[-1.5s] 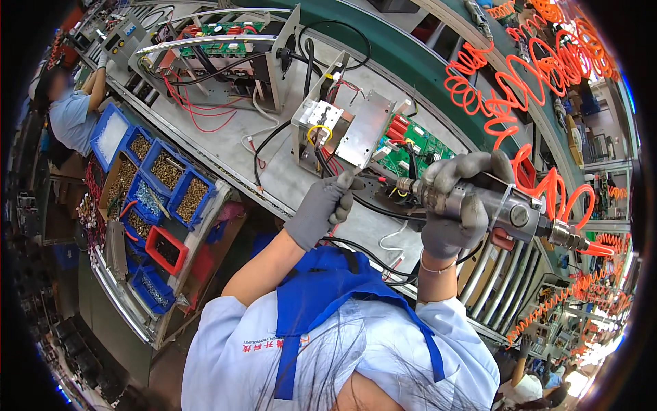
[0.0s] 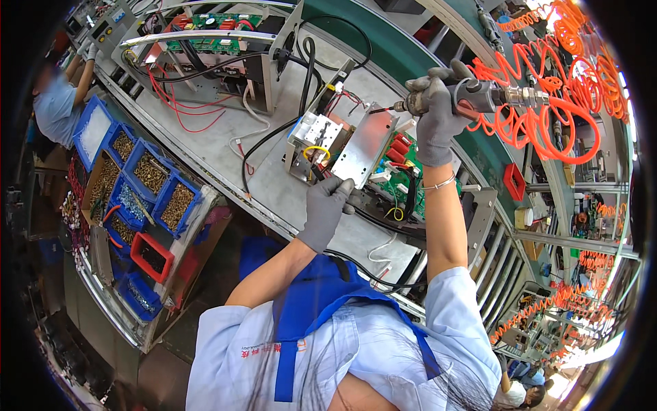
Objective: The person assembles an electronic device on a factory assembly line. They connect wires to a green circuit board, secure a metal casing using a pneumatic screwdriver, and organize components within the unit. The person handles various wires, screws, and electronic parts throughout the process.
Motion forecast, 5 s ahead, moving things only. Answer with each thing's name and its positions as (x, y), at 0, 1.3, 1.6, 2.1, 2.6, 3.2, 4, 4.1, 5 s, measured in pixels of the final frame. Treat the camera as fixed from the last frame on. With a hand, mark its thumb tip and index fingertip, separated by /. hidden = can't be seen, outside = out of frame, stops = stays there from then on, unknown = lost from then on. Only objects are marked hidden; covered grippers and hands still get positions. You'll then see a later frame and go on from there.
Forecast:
pneumatic screwdriver: (460, 99) (458, 85) (486, 238) (478, 265) (474, 262) (450, 175) (471, 193) (473, 234) (460, 247)
left hand: (350, 182)/(355, 185) (345, 188)/(353, 183) (338, 192)/(351, 192) (340, 194)/(349, 201) (338, 190)/(347, 202) (350, 176)/(355, 180) (334, 194)/(347, 189) (335, 193)/(344, 197) (328, 188)/(344, 192)
right hand: (435, 81)/(454, 63) (428, 65)/(438, 49) (479, 239)/(502, 178) (472, 268)/(497, 220) (466, 266)/(493, 218) (414, 161)/(439, 132) (435, 179)/(455, 141) (446, 226)/(466, 179) (454, 250)/(476, 198)

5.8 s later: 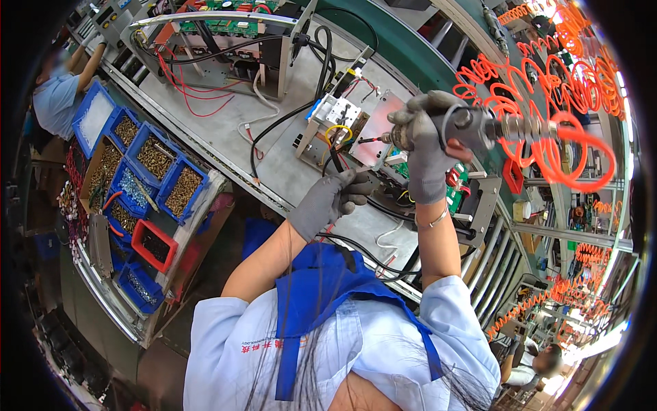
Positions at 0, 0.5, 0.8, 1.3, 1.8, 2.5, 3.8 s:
pneumatic screwdriver: (443, 127) (459, 126) (532, 295) (466, 293) (384, 239) (361, 230) (361, 230)
left hand: (348, 170)/(364, 178) (328, 184)/(340, 189) (322, 201)/(329, 206) (318, 228)/(324, 231) (282, 255)/(290, 253) (147, 262)/(147, 259) (130, 325)/(129, 324)
right hand: (412, 111)/(427, 94) (415, 104)/(433, 82) (519, 300)/(538, 270) (465, 278)/(461, 279) (386, 230)/(377, 227) (347, 248)/(347, 248) (226, 205)/(214, 205)

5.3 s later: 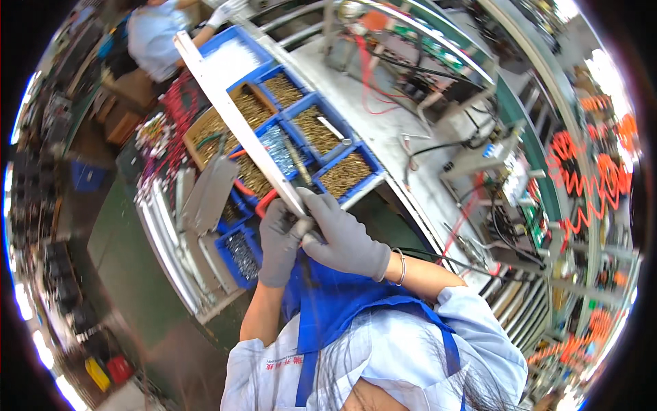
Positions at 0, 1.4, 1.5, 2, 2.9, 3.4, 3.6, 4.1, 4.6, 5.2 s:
long silver metal rail: (241, 128) (444, 227) (444, 222) (474, 220) (559, 272) (516, 228) (519, 219) (513, 211) (506, 204) (512, 194)
long silver metal rail: (246, 126) (424, 221) (423, 216) (439, 210) (449, 214) stops
left hand: (309, 218)/(302, 205) (451, 225)/(451, 228) (453, 220)/(454, 224) (499, 227)/(491, 226) (528, 201)/(535, 201) (566, 216)/(571, 209) (548, 250)/(549, 242) (537, 232)/(542, 227) (531, 228)/(537, 224) (557, 212)/(561, 196)
right hand: (305, 237)/(304, 191) (478, 257)/(479, 249) (479, 254)/(481, 242) (514, 270)/(520, 256) (548, 274)/(549, 255) (514, 185)/(513, 174) (501, 182)/(499, 170) (524, 247)/(528, 239) (538, 270)/(547, 267) (538, 242)/(556, 235)

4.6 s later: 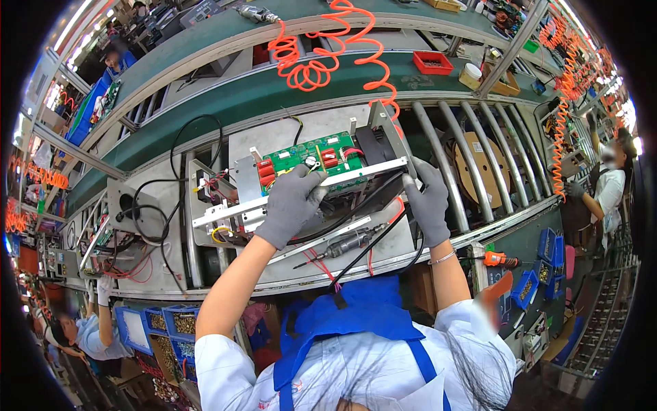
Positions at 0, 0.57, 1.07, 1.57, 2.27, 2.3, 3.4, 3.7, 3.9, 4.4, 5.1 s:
long silver metal rail: (303, 191) (284, 191) (288, 171) (277, 183) (280, 190) (278, 189) (285, 188) (285, 188) (285, 188) (318, 178) (303, 186)
left hand: (324, 191)/(325, 176) (283, 171)/(271, 149) (107, 338)/(102, 335) (191, 320)/(192, 319) (181, 324)/(181, 321) (181, 325)/(180, 322) (237, 291)/(249, 297) (286, 271)/(296, 282) (295, 274)/(307, 264) (362, 180)/(373, 148) (369, 163)/(375, 140)
right hand: (408, 180)/(414, 160) (346, 188)/(347, 154) (329, 177)/(328, 145) (282, 224)/(270, 192) (265, 252)/(246, 225) (263, 255)/(243, 228) (241, 307)/(239, 295) (288, 286)/(293, 278) (329, 254)/(333, 245) (372, 186)/(375, 181) (373, 175)/(379, 178)

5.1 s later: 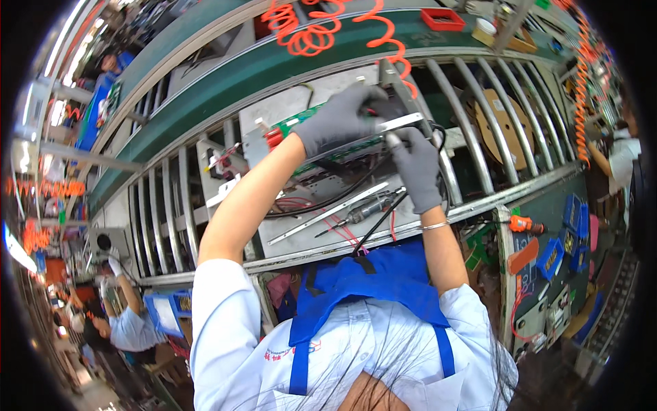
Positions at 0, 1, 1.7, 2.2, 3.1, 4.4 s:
pneumatic screwdriver: (366, 210) (366, 210) (366, 210) (366, 210) (378, 204) (450, 150)
left hand: (382, 124)/(385, 100) (276, 185)/(282, 158) (278, 190)/(288, 165) (277, 187)/(284, 163) (368, 222)/(365, 200) (247, 305)/(239, 303)
right hand: (388, 136)/(394, 140) (291, 194)/(297, 183) (279, 189)/(288, 180) (276, 180)/(291, 176) (392, 203)/(390, 205) (512, 136)/(494, 125)

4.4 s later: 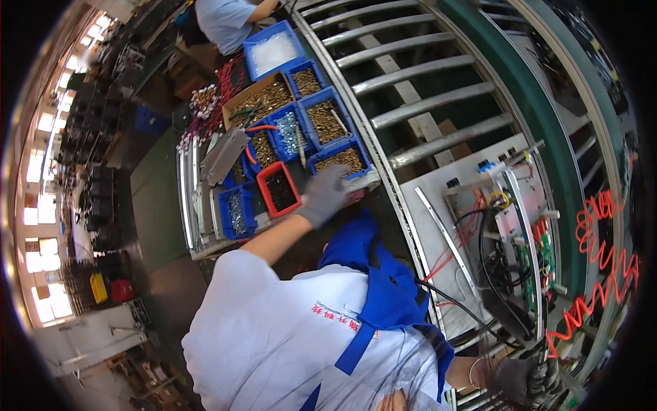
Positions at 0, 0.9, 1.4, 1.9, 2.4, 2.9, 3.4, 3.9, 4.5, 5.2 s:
pneumatic screwdriver: (539, 378) (536, 392) (534, 402) outside (556, 406) (573, 382) (586, 368) (561, 387) (561, 373) (563, 369)
long silver metal rail: (530, 247) (530, 247) (530, 247) (530, 247) (524, 263) (514, 253) (517, 253) (523, 251) stops
left hand: (349, 182)/(346, 169) (275, 186)/(270, 187) (504, 278)/(496, 287) (526, 317)/(518, 324) (550, 330)/(549, 321) (528, 316)/(539, 313) (529, 316)/(540, 313) (486, 278)/(493, 277) (498, 245)/(490, 258) (523, 252)/(514, 270)
right hand: (539, 406)/(546, 397) (524, 400)/(551, 402) (517, 397)/(549, 392) outside (556, 392)/(569, 396) (572, 363)/(585, 362) (585, 350)/(593, 346) (562, 372)/(580, 353) (541, 369)/(572, 355) (541, 375)/(574, 372)

